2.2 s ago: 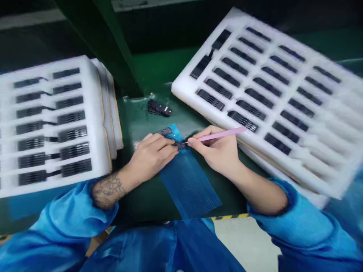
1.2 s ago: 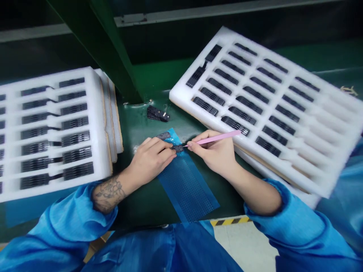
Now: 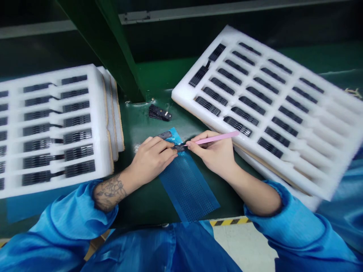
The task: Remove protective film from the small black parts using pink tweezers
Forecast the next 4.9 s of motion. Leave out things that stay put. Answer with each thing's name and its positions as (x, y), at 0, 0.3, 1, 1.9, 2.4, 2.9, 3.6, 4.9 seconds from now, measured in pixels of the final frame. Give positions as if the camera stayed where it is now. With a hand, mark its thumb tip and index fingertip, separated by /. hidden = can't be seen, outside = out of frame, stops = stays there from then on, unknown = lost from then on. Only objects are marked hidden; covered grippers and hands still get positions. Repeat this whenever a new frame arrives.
pink tweezers: (211, 139) (211, 139) (196, 157) (231, 153) (222, 154) (219, 153) (220, 154) (226, 147)
stack of small black parts: (180, 147) (180, 147) (186, 150) (178, 143) stops
left hand: (176, 155)/(174, 154) (176, 155)/(174, 153) (177, 156)/(177, 154) (184, 167)/(184, 156) (185, 161)/(184, 151) (185, 161)/(184, 154) (185, 161)/(184, 154) (186, 165)/(186, 155)
right hand: (186, 143)/(191, 144) (186, 144)/(192, 144) (182, 156)/(186, 151) (214, 149)/(196, 138) (199, 161)/(199, 153) (194, 159)/(195, 155) (194, 160)/(195, 157) (202, 146)/(204, 146)

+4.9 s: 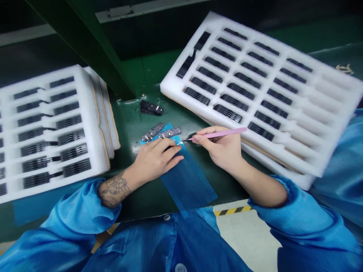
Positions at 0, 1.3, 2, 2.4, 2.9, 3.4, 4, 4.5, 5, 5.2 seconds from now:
pink tweezers: (217, 134) (213, 133) (223, 137) (201, 144) (199, 141) (223, 140) (215, 140) stops
stack of small black parts: (170, 133) (180, 139) (182, 140) (177, 139) (179, 140) (182, 140) (184, 142) stops
left hand: (180, 156)/(180, 147) (175, 149)/(177, 146) (175, 149)/(178, 145) (165, 145)/(169, 142) (170, 149)/(172, 141) (177, 155)/(183, 147) (183, 153)/(184, 149) stops
right hand: (193, 136)/(196, 136) (190, 134)/(192, 133) (202, 133)/(198, 128) (185, 146)/(189, 144) (188, 144)/(185, 141) (202, 148)/(199, 143) (192, 148)/(193, 144) stops

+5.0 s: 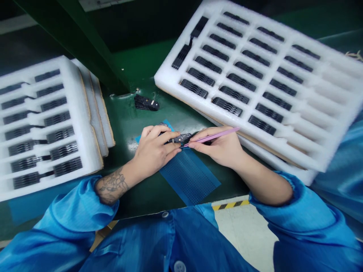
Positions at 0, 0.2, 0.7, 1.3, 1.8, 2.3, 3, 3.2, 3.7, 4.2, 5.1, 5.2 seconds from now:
pink tweezers: (212, 137) (212, 137) (212, 136) (212, 136) (219, 134) (217, 133) (215, 134) (216, 134) (202, 148) (203, 143) (200, 139) (209, 141)
stack of small black parts: hidden hidden hidden hidden hidden hidden hidden hidden hidden (150, 135) (149, 131) (152, 127)
blue film sheet: (187, 171) (187, 171) (187, 171) (188, 170) (182, 174) (174, 178) stops
left hand: (180, 149)/(180, 146) (180, 149)/(181, 147) (179, 149)/(180, 147) (179, 149)/(180, 147) (180, 153)/(180, 146) (173, 148)/(174, 145) (173, 148)/(174, 145) (173, 148)/(174, 145) (173, 150)/(176, 147) (147, 140)/(148, 135) (156, 142)/(154, 137) (165, 150)/(164, 140)
right hand: (188, 147)/(190, 141) (188, 146)/(190, 142) (188, 146)/(190, 143) (188, 146)/(189, 143) (194, 137)/(196, 138) (193, 134)/(196, 136) (191, 135)/(195, 136) (191, 136)/(194, 137) (186, 149)/(189, 149) (187, 143)/(192, 144) (190, 139)/(188, 136) (196, 143)/(186, 132)

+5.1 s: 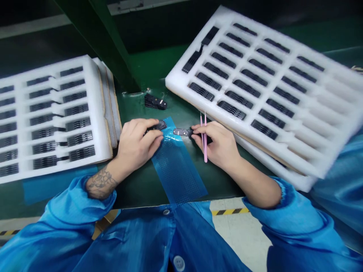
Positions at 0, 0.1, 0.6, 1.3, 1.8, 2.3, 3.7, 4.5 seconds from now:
pink tweezers: (204, 138) (213, 139) (206, 142) (204, 141) (205, 141) (204, 141) (205, 141) (234, 140)
stack of small black parts: (183, 131) (183, 131) (183, 132) (183, 132) (183, 132) (183, 132) (183, 132) (191, 134)
blue film sheet: (178, 165) (178, 165) (177, 164) (179, 163) (180, 164) (181, 164) (182, 166) (180, 174)
left hand: (162, 137)/(161, 133) (170, 146)/(170, 137) (174, 144)/(175, 141) (174, 143)/(174, 141) (174, 143)/(175, 141) (174, 143)/(175, 141) (174, 143)/(175, 141) (188, 143)/(191, 140)
right hand: (194, 137)/(192, 134) (200, 140)/(191, 129) (184, 148)/(184, 140) (183, 146)/(183, 142) (183, 145)/(183, 143) (183, 145)/(183, 142) (184, 145)/(184, 142) (211, 135)/(212, 134)

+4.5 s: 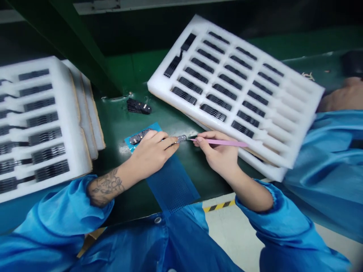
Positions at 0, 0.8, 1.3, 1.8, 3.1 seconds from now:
pink tweezers: (218, 142) (214, 140) (213, 140) (220, 146) (168, 145)
stack of small black parts: (178, 139) (181, 140) (181, 140) (181, 144) (150, 152)
left hand: (175, 148)/(178, 145) (175, 150)/(179, 146) (175, 150)/(179, 146) (175, 152)/(179, 151) (146, 158)/(145, 151)
right hand: (197, 138)/(197, 138) (193, 137)/(192, 136) (192, 137)/(192, 138) (201, 144)/(198, 132) (157, 155)/(164, 153)

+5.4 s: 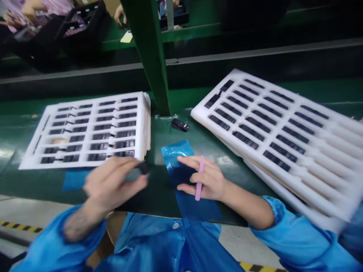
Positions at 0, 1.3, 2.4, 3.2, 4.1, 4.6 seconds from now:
pink tweezers: (200, 178) (208, 150) (213, 160) (211, 153) (215, 148) (218, 147)
stack of small black parts: (141, 168) (194, 145) (177, 144) stops
blue film sheet: (189, 184) (189, 184) (198, 184) (194, 178) stops
left hand: (134, 173)/(133, 162) (186, 166)/(184, 147) (186, 163)/(185, 155) (186, 158)/(187, 157) (175, 148)/(177, 144) (174, 146)/(176, 144)
right hand: (180, 188)/(191, 184) (199, 150)/(204, 154) (213, 158)/(189, 152) (192, 157)/(192, 154) (194, 151)/(196, 151) (197, 153)/(199, 152)

